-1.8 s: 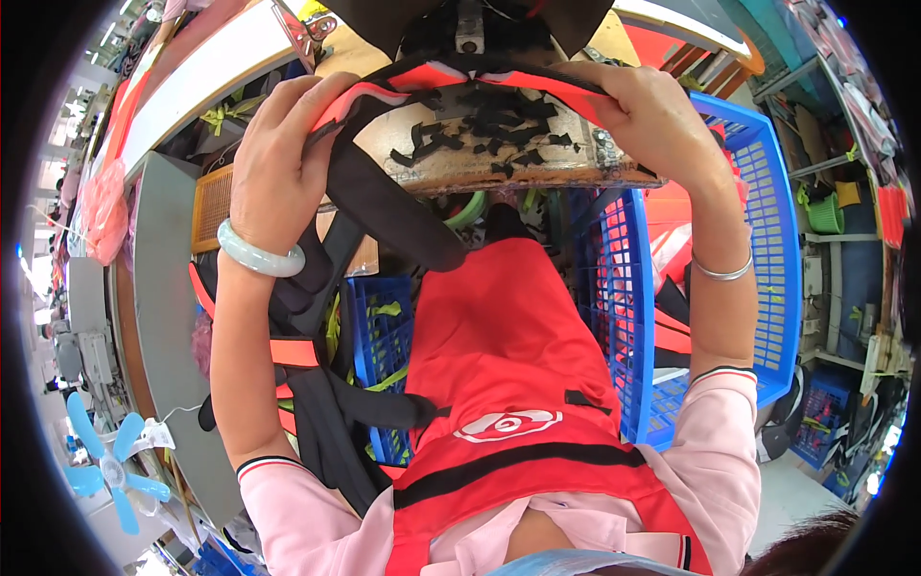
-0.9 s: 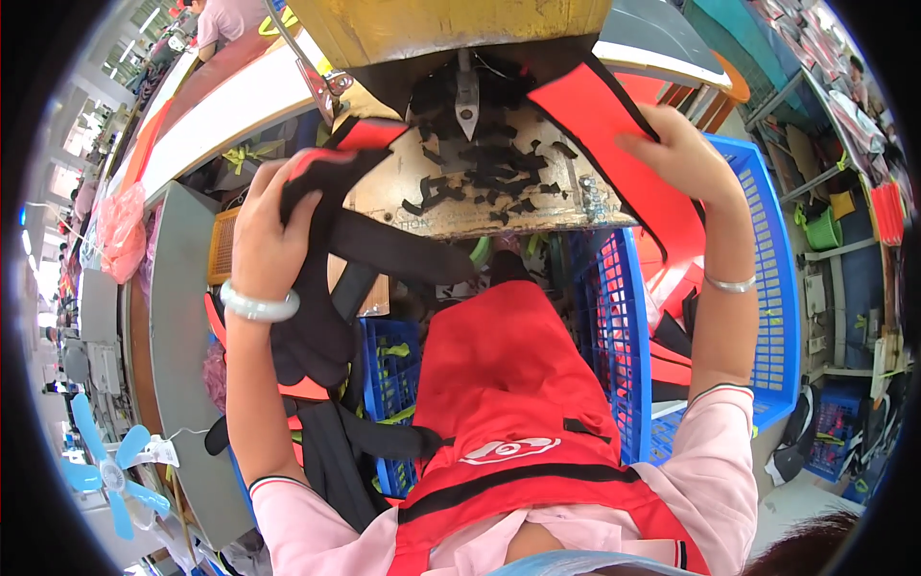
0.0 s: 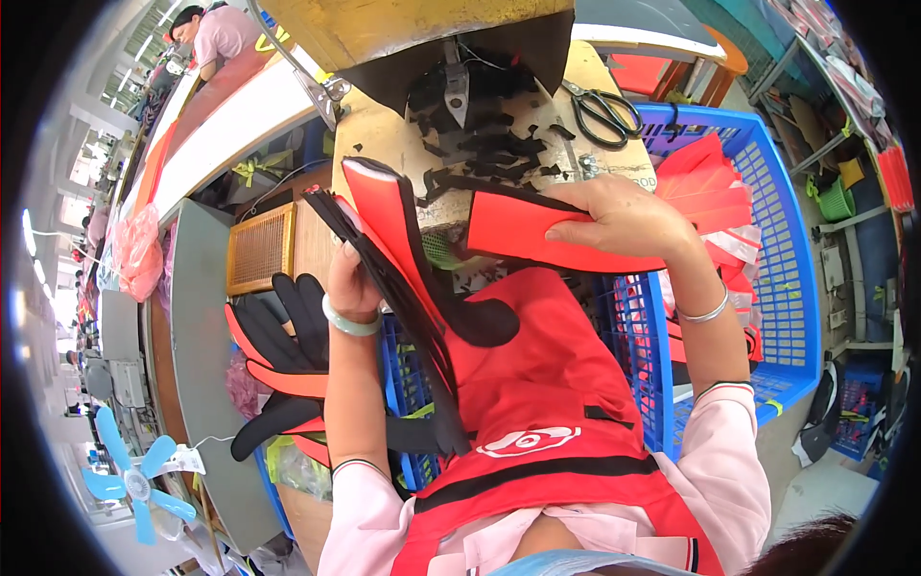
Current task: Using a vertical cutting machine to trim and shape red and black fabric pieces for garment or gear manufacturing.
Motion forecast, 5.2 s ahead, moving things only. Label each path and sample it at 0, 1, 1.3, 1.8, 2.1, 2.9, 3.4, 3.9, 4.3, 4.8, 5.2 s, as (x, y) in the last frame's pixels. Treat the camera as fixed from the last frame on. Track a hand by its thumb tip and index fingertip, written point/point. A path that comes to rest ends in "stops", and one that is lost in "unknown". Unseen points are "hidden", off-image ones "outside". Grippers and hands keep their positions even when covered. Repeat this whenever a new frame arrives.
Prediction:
bundle of red and black padded straps: (410, 281) (437, 236) (436, 231) (433, 227) (431, 223) (420, 234) (398, 363) (721, 324) (776, 340) (710, 344) hidden
red strap with black edging: (561, 235) (552, 190) (554, 184) (552, 179) (553, 177) (563, 178) (437, 303) hidden hidden hidden hidden
chain of joined red and black straps: (302, 382) (302, 382) (302, 382) (302, 382) (302, 382) (302, 382) (302, 382) (302, 382) (302, 382) (302, 382) (317, 397)
left hand: (343, 243)/(369, 201) (377, 199)/(403, 151) (374, 206)/(404, 145) (376, 186)/(401, 137) (376, 187)/(401, 133) (354, 207)/(377, 150) (370, 367)/(362, 284) (425, 437)/(431, 356) (346, 384)/(332, 373) (370, 397)/(335, 398) (358, 382)/(324, 371)
right hand: (554, 235)/(550, 204) (550, 188)/(541, 163) (543, 178)/(535, 149) (541, 170)/(536, 144) (548, 168)/(538, 148) (560, 175)/(559, 152) (446, 364)/(428, 309) (788, 311)/(801, 274) (783, 325)/(794, 303) (722, 335)/(718, 325) (700, 305)/(697, 295)

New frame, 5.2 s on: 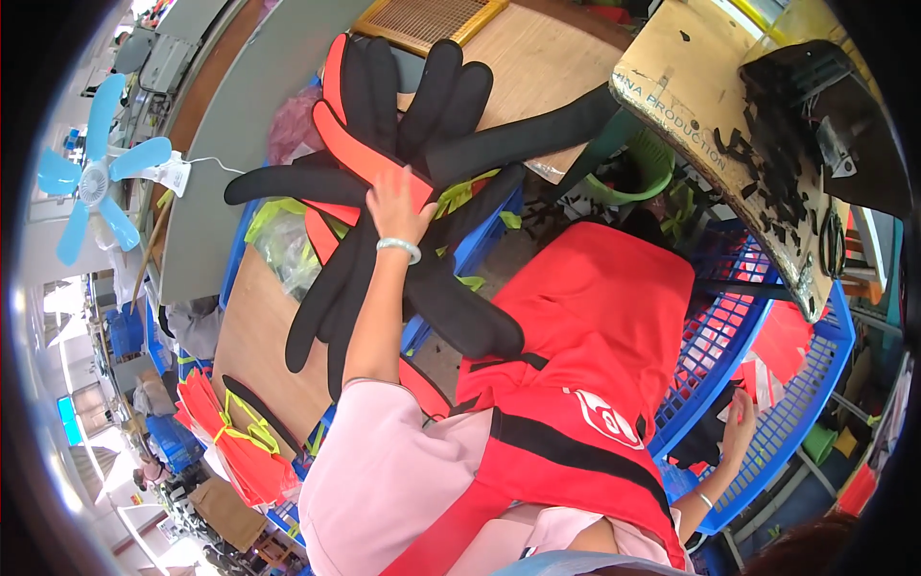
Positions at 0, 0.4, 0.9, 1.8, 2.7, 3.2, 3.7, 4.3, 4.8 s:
chain of joined red and black straps: (391, 194) (382, 193) outside (775, 311) (777, 265) (738, 263) (817, 307) (823, 307) (777, 278)
red and black padded strap: (525, 137) (495, 146) (554, 406) (795, 295) (801, 267) (799, 256) (722, 361) (734, 344) (773, 251)
red and black padded strap: hidden hidden hidden (647, 134) (647, 134) (647, 134) (537, 222) (651, 209) (688, 141)
left hand: (426, 204)/(402, 169) (388, 186)/(381, 178) (400, 333)/(440, 293) (799, 189)/(788, 173) (795, 142)/(789, 144) (793, 105)/(783, 110) (660, 310)/(669, 285) (764, 305)/(773, 282) (783, 167)/(770, 152)
right hand: (737, 400)/(739, 391) (713, 388)/(714, 377) (555, 339)/(581, 255) (815, 234)/(811, 225) (808, 186)/(806, 179) (817, 198)/(813, 191) (661, 333)/(702, 273) (784, 343)/(792, 324) (800, 218)/(797, 204)

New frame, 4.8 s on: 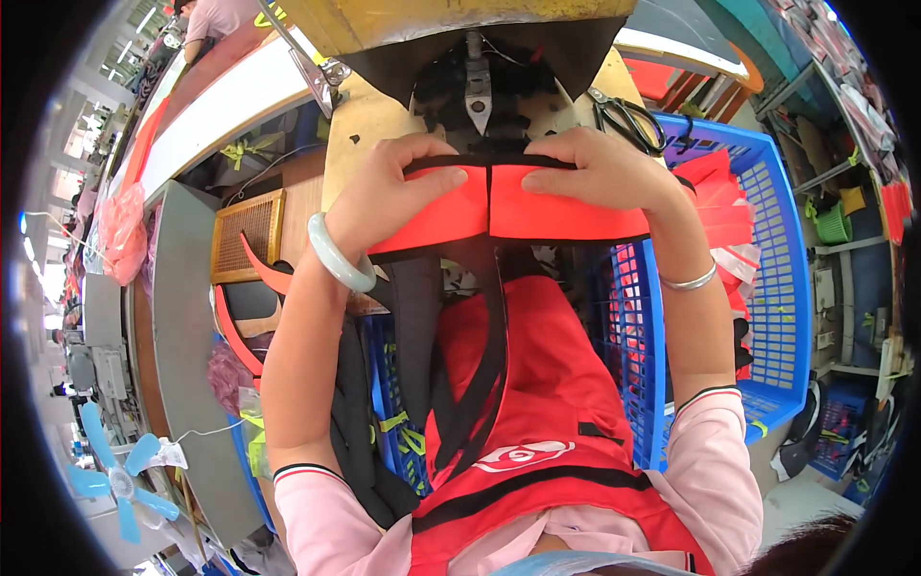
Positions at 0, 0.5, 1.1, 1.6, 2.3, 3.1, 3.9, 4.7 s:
chain of joined red and black straps: (410, 353) (420, 336) (397, 389) (413, 368) (431, 379) (406, 352) (402, 343) (396, 429)
red and black padded strap: (576, 212) (573, 189) (710, 304) (708, 358) (708, 358) (708, 358) (708, 358) hidden
red and black padded strap: (420, 219) (414, 188) (396, 293) (409, 216) (428, 279) (702, 300) (605, 362) (581, 361)
left hand: (458, 179)/(452, 172) (451, 145)/(448, 141) (433, 282)/(430, 258) (428, 168)/(434, 158) (461, 240)/(458, 226) (505, 365)/(491, 330) (452, 387)/(450, 367) (423, 343)/(442, 303)
right hand: (530, 186)/(536, 165) (519, 158)/(521, 138) (703, 293)/(707, 286) (613, 307)/(614, 299) (598, 318)/(596, 310) (595, 370)/(584, 345) (470, 392)/(474, 371) (554, 314)/(558, 286)

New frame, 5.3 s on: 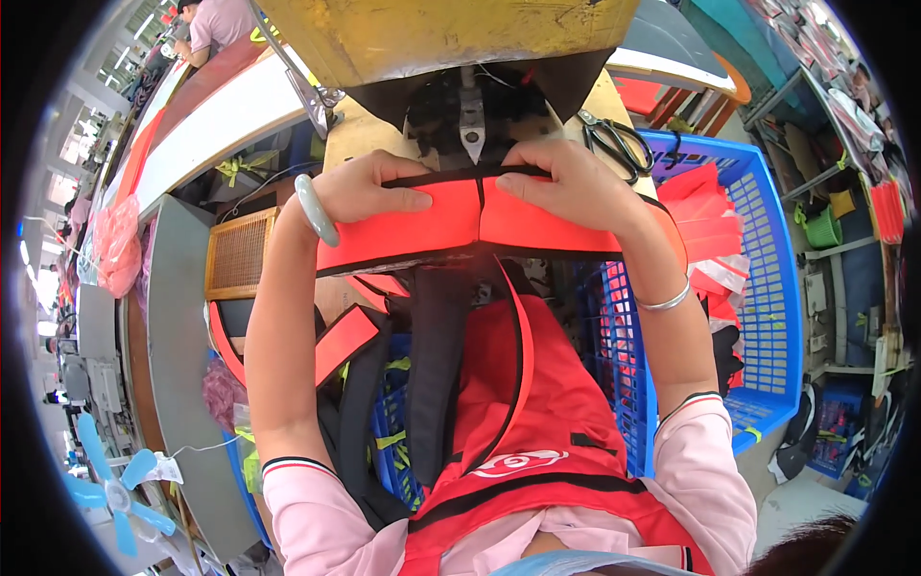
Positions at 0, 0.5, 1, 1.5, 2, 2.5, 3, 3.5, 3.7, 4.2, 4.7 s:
chain of joined red and black straps: (424, 353) (429, 356) (408, 408) (397, 402) (417, 390) (426, 350) (425, 350) (425, 369) (398, 378) (422, 409) (403, 418)
red and black padded strap: (568, 226) (597, 208) (691, 374) (691, 374) hidden hidden hidden hidden hidden hidden hidden
red and black padded strap: (518, 353) (523, 356) (487, 413) (521, 430) (609, 320) (589, 239) (590, 206) (615, 305) (603, 341) (570, 364) (615, 303)
red and black padded strap: (396, 228) (379, 222) (391, 315) (435, 354) (327, 304) (331, 238) (338, 209) (438, 375) (457, 399) (367, 401) (285, 401)
left hand: (426, 206)/(436, 194) (401, 195)/(405, 191) (406, 311)/(416, 282) (454, 359)/(451, 309) (433, 280)/(445, 253) (424, 203)/(428, 196) (422, 173)/(427, 161) (420, 315)/(415, 289) (479, 345)/(462, 311) (435, 352)/(453, 319) (399, 347)/(420, 320)
right hand: (507, 182)/(513, 174) (556, 156)/(561, 148) (554, 335)/(558, 272) (494, 344)/(484, 323) (541, 262)/(538, 245) (509, 182)/(515, 172) (511, 154)/(513, 154) (550, 245)/(545, 233) (521, 284)/(517, 264) (547, 280)/(540, 229) (523, 326)/(505, 305)

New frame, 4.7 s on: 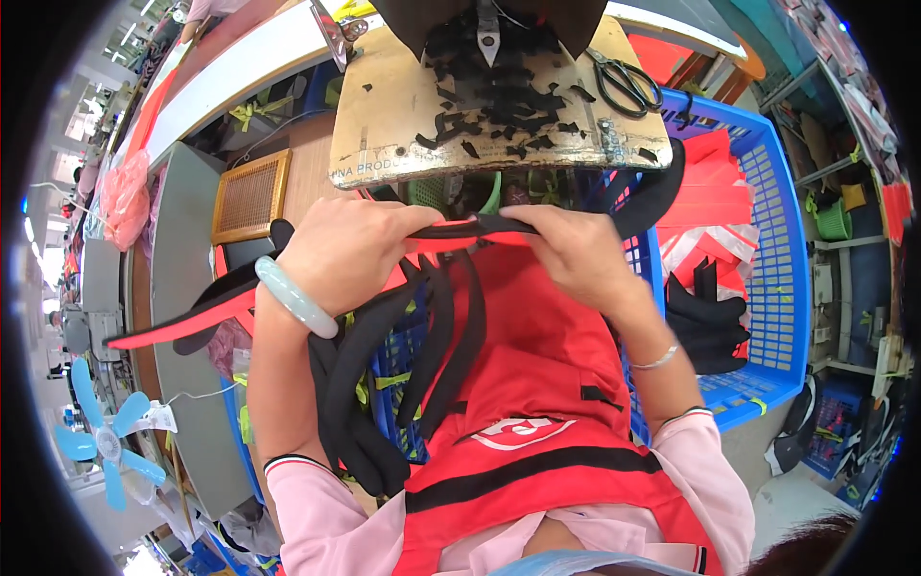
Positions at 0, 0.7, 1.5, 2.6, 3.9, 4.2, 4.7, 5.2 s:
chain of joined red and black straps: (403, 324) (430, 245) (442, 238) (410, 349) (457, 224) (460, 219) (463, 219) (487, 267)
red and black padded strap: (626, 216) (588, 128) (581, 107) (607, 283) (606, 115) (599, 102) (630, 126) (644, 215)
red and black padded strap: (281, 295) (376, 144) (384, 122) (410, 327) (363, 154) (367, 142) (365, 172) (454, 250)
left hand: (405, 242)/(428, 217) (431, 123)/(432, 118) (428, 105)/(435, 100) (426, 269)/(427, 207) (394, 126)/(406, 107) (401, 112)/(402, 96) (364, 152)/(382, 131) (440, 253)/(471, 236)
right hand: (533, 236)/(516, 212) (551, 109)/(551, 101) (546, 86)/(548, 76) (590, 265)/(601, 257) (572, 107)/(576, 94) (572, 89)/(570, 74) (616, 115)/(615, 103) (621, 197)/(631, 190)

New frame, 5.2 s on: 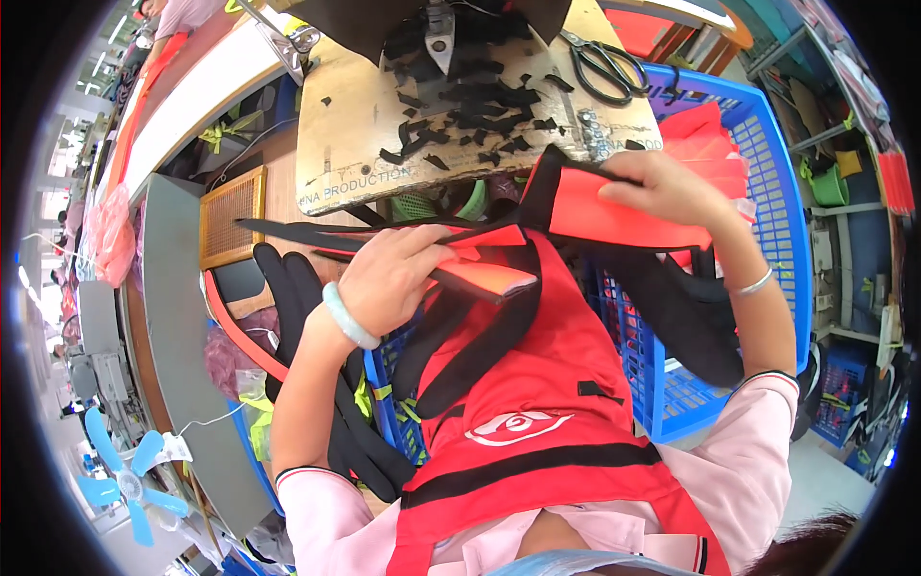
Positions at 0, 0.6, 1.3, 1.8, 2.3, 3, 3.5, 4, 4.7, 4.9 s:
chain of joined red and black straps: (468, 288) (430, 326) (436, 227) (443, 214) (443, 215) (411, 256) (400, 337) (430, 257) (446, 226) (450, 221)
red and black padded strap: (633, 219) (573, 312) (588, 148) (572, 117) (572, 111) (703, 281) hidden hidden hidden hidden
red and black padded strap: (432, 274) (396, 367) (360, 187) (350, 164) (352, 165) (327, 233) (335, 333) hidden hidden hidden
left hand: (417, 277)/(448, 257) (345, 372)/(398, 354) (341, 181)/(349, 161) (332, 154)/(349, 134) (335, 146)/(349, 127) (301, 241)/(306, 211) (316, 359)/(323, 302) (341, 232)/(393, 167) (332, 175)/(395, 121) (342, 158)/(394, 107)
right hand: (607, 197)/(617, 187) (508, 335)/(503, 320) (558, 127)/(536, 84) (546, 103)/(520, 72) (543, 96)/(525, 68) (648, 234)/(649, 206) (528, 255)/(522, 235) (537, 123)/(547, 119) (517, 70)/(526, 63) (510, 63)/(518, 59)

